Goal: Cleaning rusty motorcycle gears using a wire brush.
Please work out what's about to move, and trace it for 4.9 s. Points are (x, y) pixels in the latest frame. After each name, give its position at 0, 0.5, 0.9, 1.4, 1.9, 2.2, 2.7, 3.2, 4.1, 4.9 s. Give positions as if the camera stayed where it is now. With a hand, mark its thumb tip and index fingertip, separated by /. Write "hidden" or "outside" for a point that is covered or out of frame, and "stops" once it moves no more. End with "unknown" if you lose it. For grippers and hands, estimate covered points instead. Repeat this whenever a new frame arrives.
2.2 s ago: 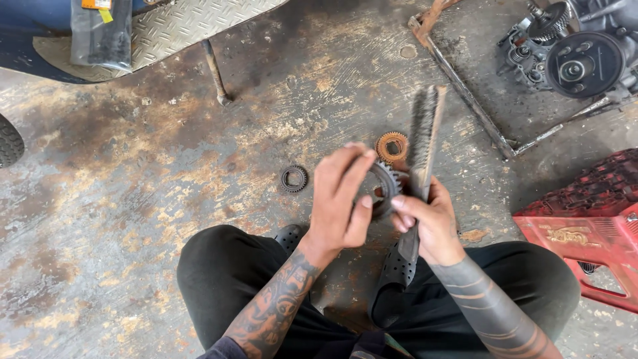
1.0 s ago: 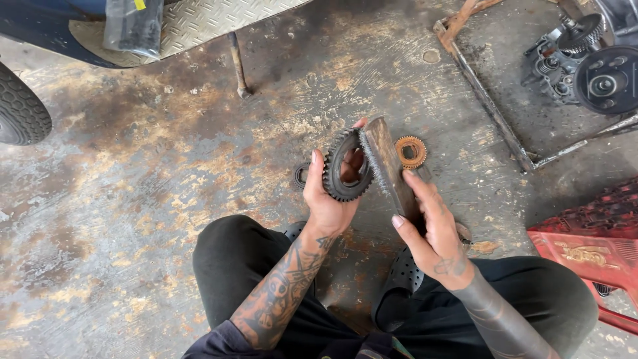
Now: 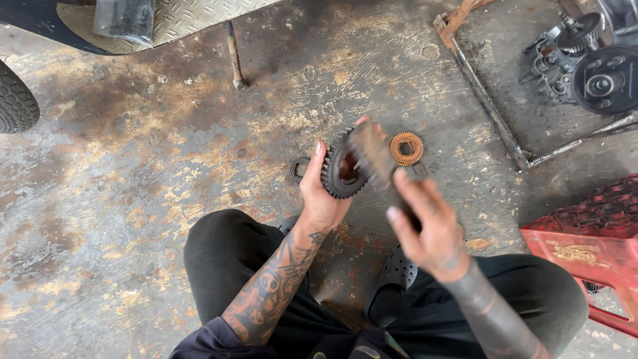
wooden-handled wire brush: (387, 177) (385, 181) (386, 178) (382, 184) (381, 187) (397, 172) (393, 177) (398, 173) (386, 184) (375, 199)
left hand: (319, 140)/(361, 120) (314, 148)/(355, 121) (317, 147)/(363, 127) (321, 145)/(358, 122) (316, 145)/(362, 120) (322, 149)/(362, 122) (316, 147)/(360, 120) (322, 150)/(364, 123) (326, 150)/(357, 137) (320, 149)/(357, 120)
right hand: (391, 210)/(392, 173) (392, 214)/(392, 178) (390, 213)/(391, 178) (389, 217)/(390, 183) (388, 220)/(388, 186) (397, 212)/(398, 176) (394, 217)/(394, 179) (397, 215)/(400, 177) (393, 211)/(394, 178) (389, 223)/(389, 186)

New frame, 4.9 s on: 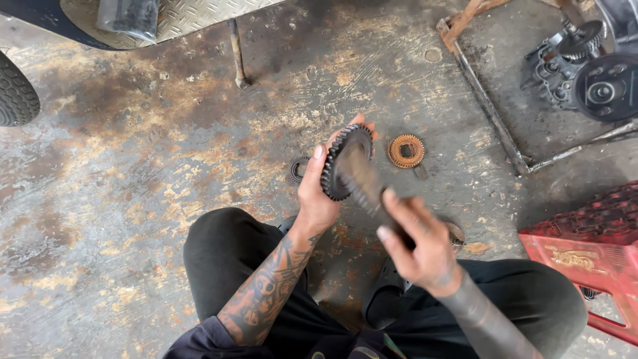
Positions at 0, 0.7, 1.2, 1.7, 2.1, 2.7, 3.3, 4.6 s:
wooden-handled wire brush: (376, 198) (401, 165) (403, 173) (402, 174) (371, 210) (388, 187) (398, 173) (401, 176)
left hand: (321, 147)/(359, 118) (324, 143)/(358, 127) (325, 151)/(364, 118) (325, 152)/(369, 121) (324, 153)/(367, 123) (327, 150)/(362, 133) stops
right hand: (389, 223)/(390, 185) (399, 205)/(400, 172) (402, 212)/(402, 179) (401, 215)/(402, 182) (387, 232)/(391, 196) (389, 218)/(393, 187) (395, 212)/(399, 180) (400, 215)/(402, 183)

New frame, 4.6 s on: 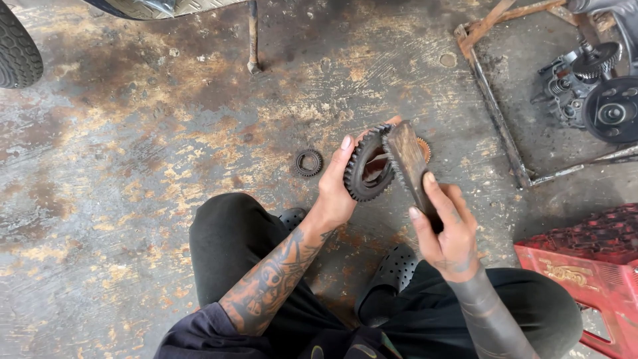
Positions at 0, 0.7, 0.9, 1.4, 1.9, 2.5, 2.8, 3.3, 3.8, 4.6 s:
large dark steel gear: (371, 164) (369, 163) (368, 162) (371, 162) (370, 163) (369, 165) (370, 165) (371, 167) (368, 171) (336, 143)
wooden-handled wire brush: (416, 177) (394, 204) (391, 202) (407, 197) (402, 200) (414, 181) (418, 179) (420, 175) (408, 185) (394, 198)
left hand: (347, 141)/(387, 130) (344, 146)/(390, 119) (347, 151)/(383, 114) (358, 162)/(386, 116) (352, 154)/(385, 113) (354, 151)/(393, 119) (352, 147)/(392, 124) (346, 142)/(377, 142) (341, 145)/(363, 145) (285, 123)/(343, 97)
right hand: (411, 216)/(417, 183) (398, 230)/(404, 195) (404, 229)/(409, 192) (411, 231)/(418, 191) (412, 231)/(414, 193) (415, 222)/(418, 186) (420, 219)/(423, 181) (417, 213)/(420, 180) (407, 218)/(409, 188) (400, 220)/(397, 191)

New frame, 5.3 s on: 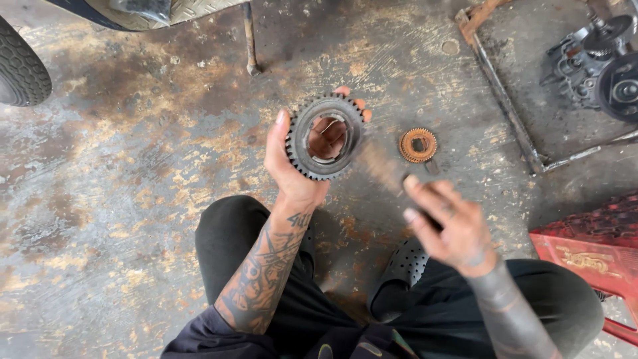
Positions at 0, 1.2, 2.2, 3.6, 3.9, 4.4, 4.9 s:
large dark steel gear: (325, 138) (327, 136) (333, 140) (350, 152) (372, 179) (380, 194) (383, 172)
wooden-handled wire brush: (403, 186) (384, 198) (396, 206) (537, 136) (502, 144) (518, 138) (493, 147)
left hand: (281, 108)/(343, 86) (297, 89)/(323, 122) (298, 108)/(356, 106) (299, 126)/(372, 105) (320, 146)/(399, 135) (325, 151)/(408, 155) (336, 136)/(405, 127)
right hand: (408, 216)/(399, 187) (406, 222)/(393, 193) (413, 225)/(408, 193) (514, 171)/(547, 129) (496, 172)/(511, 132) (508, 169)/(523, 133) (490, 168)/(497, 136)

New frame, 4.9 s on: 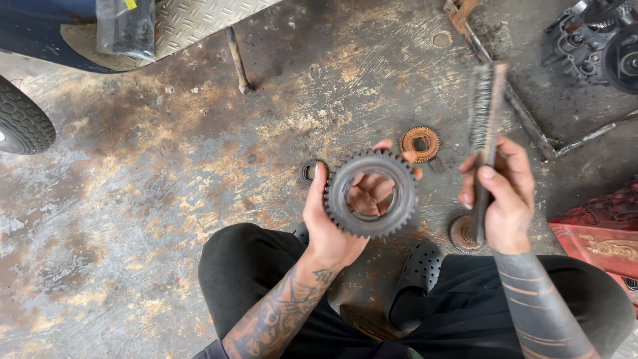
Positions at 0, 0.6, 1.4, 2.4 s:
large dark steel gear: (371, 193) (355, 170) (377, 181) (407, 205)
wooden-handled wire brush: (485, 150) (429, 168) (452, 167) (447, 190)
left hand: (318, 163)/(388, 144) (304, 151)/(356, 128) (336, 152)/(371, 157) (383, 178)/(409, 184)
right hand: (485, 172)/(489, 137) (426, 197)/(442, 158) (462, 190)/(463, 154) (488, 161)/(484, 177)

